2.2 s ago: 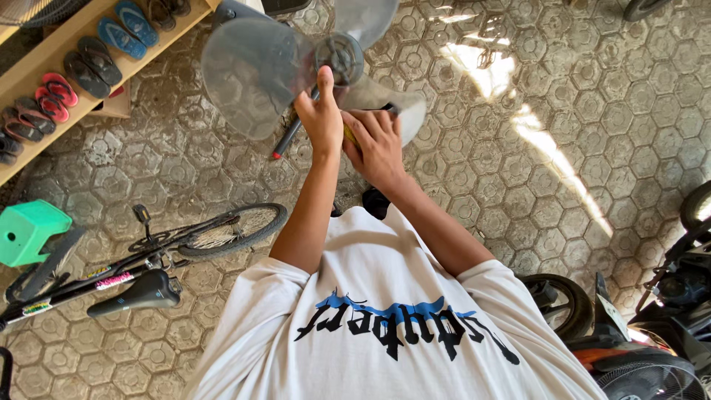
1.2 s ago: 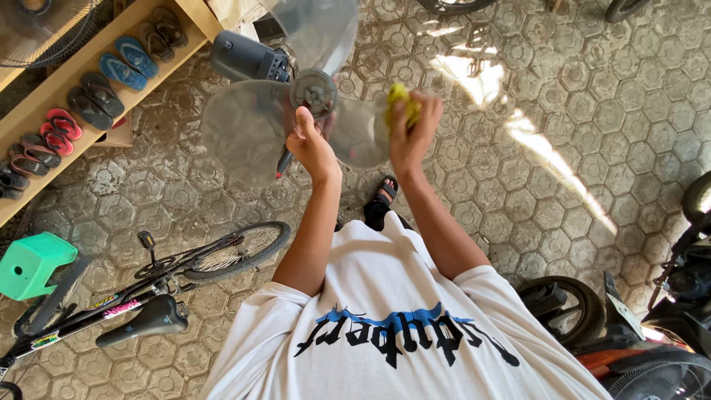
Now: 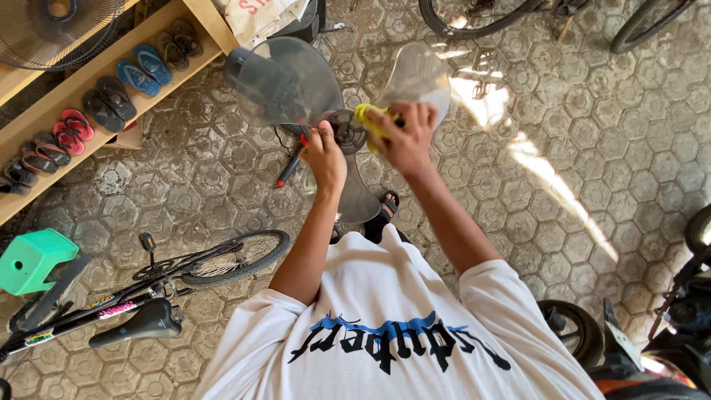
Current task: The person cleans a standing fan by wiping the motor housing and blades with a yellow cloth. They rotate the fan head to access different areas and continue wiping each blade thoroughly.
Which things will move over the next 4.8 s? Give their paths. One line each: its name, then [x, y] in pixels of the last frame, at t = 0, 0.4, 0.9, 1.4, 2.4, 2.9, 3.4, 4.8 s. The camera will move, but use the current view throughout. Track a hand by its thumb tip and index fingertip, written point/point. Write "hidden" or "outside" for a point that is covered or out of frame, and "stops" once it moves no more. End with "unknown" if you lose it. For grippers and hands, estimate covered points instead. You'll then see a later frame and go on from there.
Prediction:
translucent three-blade fan propeller: [344, 130] [355, 140] [368, 153] [360, 160] [378, 167] [373, 148] [358, 128] [366, 136]
yellow cloth with black trim: [374, 122] [388, 131] [377, 106] [355, 119] [380, 90] [480, 59] [443, 103] [435, 133]
left hand: [323, 124]/[330, 132] [347, 133]/[343, 138] [365, 139]/[360, 144] [359, 141]/[351, 149] [377, 152]/[371, 154] [369, 135]/[359, 138] [347, 117]/[342, 127] [358, 114]/[350, 125]
right hand: [386, 103]/[393, 96] [400, 106]/[405, 97] [376, 102]/[382, 86] [364, 104]/[374, 89] [370, 83]/[378, 61] [490, 49]/[493, 42] [449, 102]/[451, 92] [418, 121]/[426, 117]

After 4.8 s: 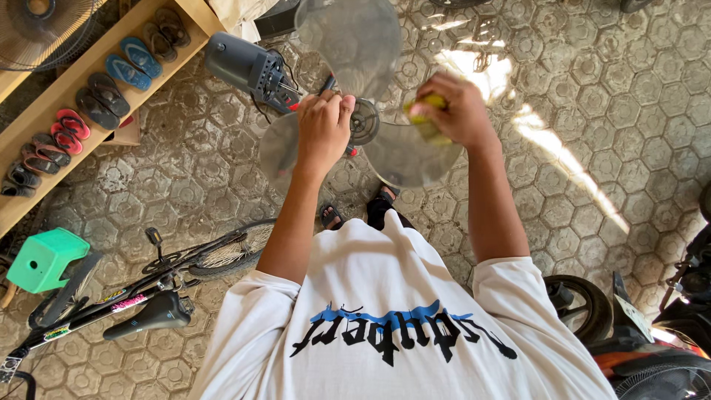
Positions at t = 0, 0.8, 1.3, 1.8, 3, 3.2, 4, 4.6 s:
translucent three-blade fan propeller: [358, 121] [321, 112] [308, 102] [330, 121] [313, 119] [315, 113] [319, 117] [319, 106]
yellow cloth with black trim: [429, 114] [370, 89] [379, 108] [375, 66] [408, 49] [361, 88] [422, 67] [395, 112]
left hand: [348, 99]/[342, 111] [299, 101]/[303, 111] [277, 103]/[293, 110] [309, 113]/[314, 127] [289, 111]/[300, 119] [291, 108]/[300, 112] [296, 109]/[308, 118] [299, 105]/[300, 106]
right hand: [410, 103]/[419, 98] [370, 108]/[372, 82] [391, 113]/[396, 99] [381, 66]/[389, 48] [395, 64]/[406, 49] [356, 106]/[358, 94] [432, 38]/[433, 30] [371, 120]/[380, 102]

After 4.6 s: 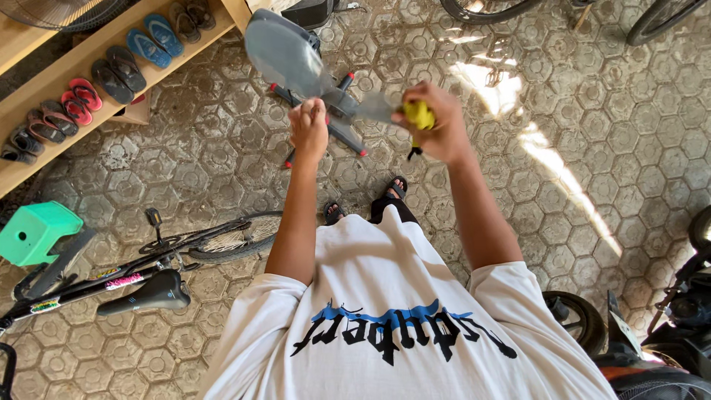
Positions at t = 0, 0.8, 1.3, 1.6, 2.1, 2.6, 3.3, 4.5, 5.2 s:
translucent three-blade fan propeller: [337, 104] [360, 82] [352, 91] [362, 90] [351, 93] [355, 100] [342, 113] [370, 146] [357, 97]
yellow cloth with black trim: [418, 116] [372, 199] [442, 105] [429, 68] [404, 77] [449, 68] [481, 69] [385, 70] [514, 76]
left hand: [319, 101]/[318, 103] [354, 94]/[353, 95] [342, 95]/[344, 98] [348, 94]/[344, 93] [338, 99]/[335, 94] [340, 102]/[336, 101] [333, 110]/[322, 104] [366, 129]/[361, 128] [358, 94]/[337, 93]
right hand: [392, 121]/[404, 104] [373, 197]/[364, 190] [444, 104]/[475, 88] [426, 65]/[428, 51] [419, 70]/[422, 57] [445, 78]/[439, 56] [500, 52]/[507, 43] [408, 53]/[396, 40] [527, 70]/[533, 61]

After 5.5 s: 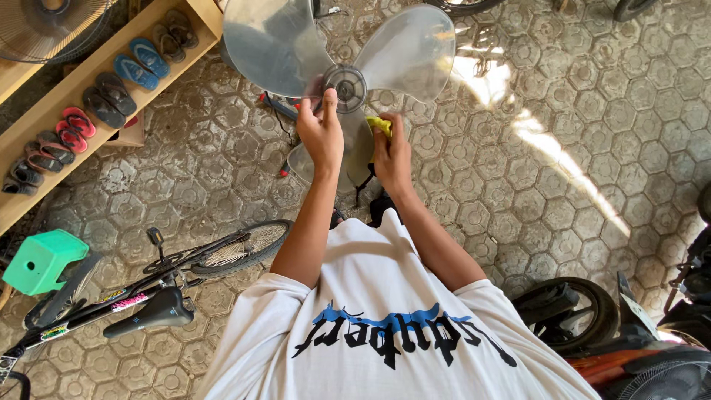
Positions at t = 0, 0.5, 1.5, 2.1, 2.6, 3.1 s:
translucent three-blade fan propeller: [343, 89] [358, 87] [349, 117] [347, 121] [312, 127] [299, 120]
yellow cloth with black trim: [379, 128] [395, 112] [409, 115] [398, 115] [403, 111] [393, 94]
left hand: [332, 91]/[327, 93] [361, 129]/[344, 112] [339, 104]/[331, 115] [339, 109]/[325, 122] [299, 119]/[295, 120] [285, 117]/[284, 119]
right hand: [379, 129]/[384, 118] [380, 117]/[390, 100] [379, 129]/[389, 98] [394, 116]/[396, 100] [384, 119]/[390, 109] [379, 103]/[385, 91]

